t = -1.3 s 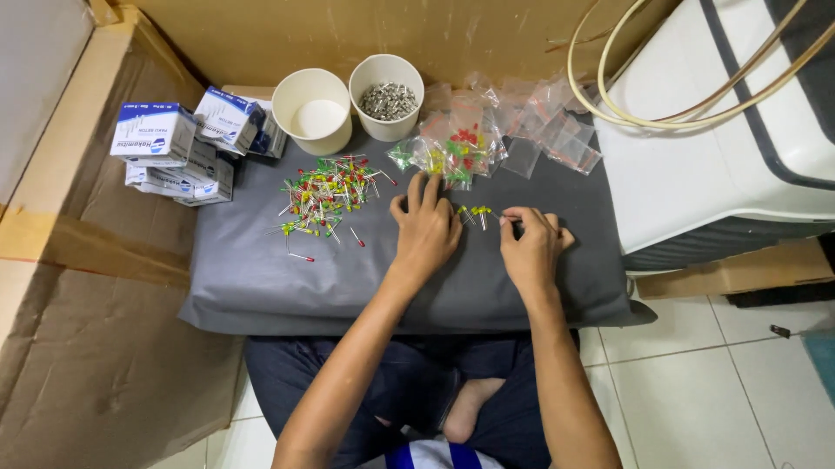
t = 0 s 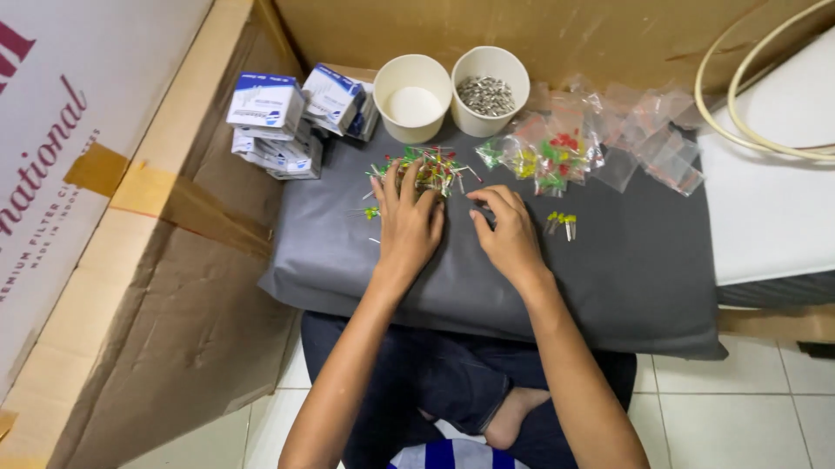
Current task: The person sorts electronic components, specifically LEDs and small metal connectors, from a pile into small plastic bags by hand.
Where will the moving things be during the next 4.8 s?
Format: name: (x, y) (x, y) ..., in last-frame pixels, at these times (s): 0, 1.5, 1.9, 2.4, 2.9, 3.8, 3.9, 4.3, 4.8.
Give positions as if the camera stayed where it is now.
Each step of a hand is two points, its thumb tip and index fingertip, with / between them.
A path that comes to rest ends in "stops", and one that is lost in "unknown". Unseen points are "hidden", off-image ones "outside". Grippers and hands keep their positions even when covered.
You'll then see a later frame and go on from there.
yellow LED: hidden (476, 194) (543, 211) (594, 230) (580, 225) stops
left hand: (441, 206)/(436, 197) (418, 192)/(417, 188) (460, 196)/(466, 199) (538, 211)/(539, 212) (534, 225)/(535, 218) (408, 221)/(412, 209) (404, 221)/(406, 210) (409, 222)/(411, 213) (414, 221)/(417, 216)
right hand: (473, 213)/(468, 198) (465, 191)/(464, 187) (543, 208)/(542, 205) (600, 230)/(600, 221) (594, 239)/(591, 225) (443, 230)/(437, 216) (441, 224)/(434, 210) (437, 210)/(438, 196) (451, 206)/(453, 194)

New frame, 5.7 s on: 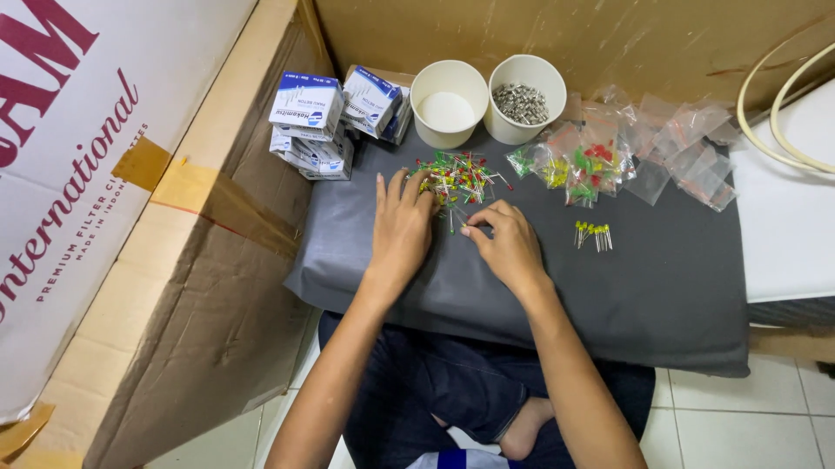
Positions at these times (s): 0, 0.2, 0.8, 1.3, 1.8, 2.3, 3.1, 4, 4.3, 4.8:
small clear zip bag: (647, 182) (647, 182) (647, 182) (647, 182) (647, 182) (647, 182) (647, 182) (666, 193) (677, 209) (605, 216)
yellow LED: (463, 223) (465, 223) (524, 211) (629, 246) (623, 240) (614, 234) hidden hidden hidden hidden
yellow LED: hidden hidden hidden (558, 241) (566, 243) (574, 226) hidden hidden hidden hidden
left hand: (437, 209)/(432, 204) (439, 208)/(433, 203) (480, 215)/(475, 211) (558, 237)/(552, 233) (558, 238)/(556, 225) (568, 231)/(570, 227) (621, 226)/(634, 216) (656, 219)/(663, 192) (656, 202)/(668, 204) (584, 225)/(604, 212)
right hand: (470, 233)/(471, 224) (472, 226)/(473, 222) (528, 219)/(530, 213) (647, 246)/(633, 241) (635, 237)/(629, 219) (617, 246)/(616, 232) (653, 232)/(654, 216) (694, 216)/(702, 188) (695, 216)/(710, 199) (630, 212)/(638, 209)

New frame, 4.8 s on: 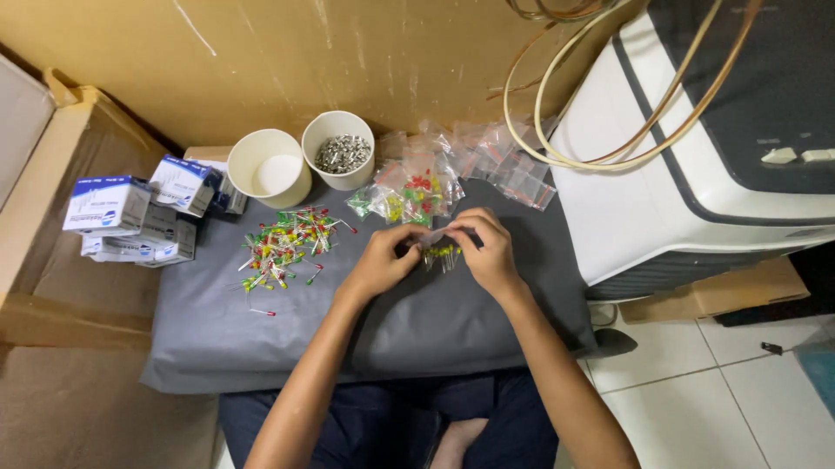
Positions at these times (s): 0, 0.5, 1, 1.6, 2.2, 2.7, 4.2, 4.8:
small clear zip bag: (432, 238) (421, 235) (425, 242) (422, 244) (414, 241) (409, 239) (418, 239) (413, 229)
yellow LED: hidden hidden hidden hidden hidden (454, 251) (442, 231) (430, 224)
left hand: (419, 251)/(430, 235) (416, 234)/(419, 233) (428, 249)/(426, 237) (431, 253)/(429, 226) (423, 247)/(421, 228) (417, 249)/(413, 227) (422, 249)/(423, 228) (416, 240)/(415, 219)
right hand: (447, 230)/(450, 226) (435, 235)/(439, 228) (439, 239)/(433, 238) (434, 242)/(425, 241) (429, 248)/(421, 241) (457, 254)/(459, 247) (452, 226)/(453, 226) (444, 232)/(440, 222)

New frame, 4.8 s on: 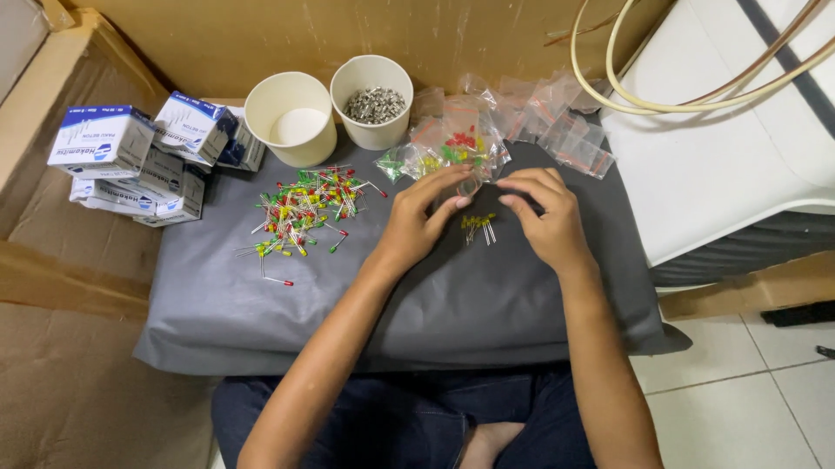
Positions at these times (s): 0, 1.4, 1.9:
small clear zip bag: (467, 186) (469, 192) (445, 181)
yellow LED: (487, 182) (483, 192) (450, 170)
left hand: (469, 199)/(470, 173) (474, 201)/(477, 176) (439, 178)/(454, 162)
right hand: (502, 193)/(498, 181) (501, 191)/(498, 184) (489, 228)/(493, 226)

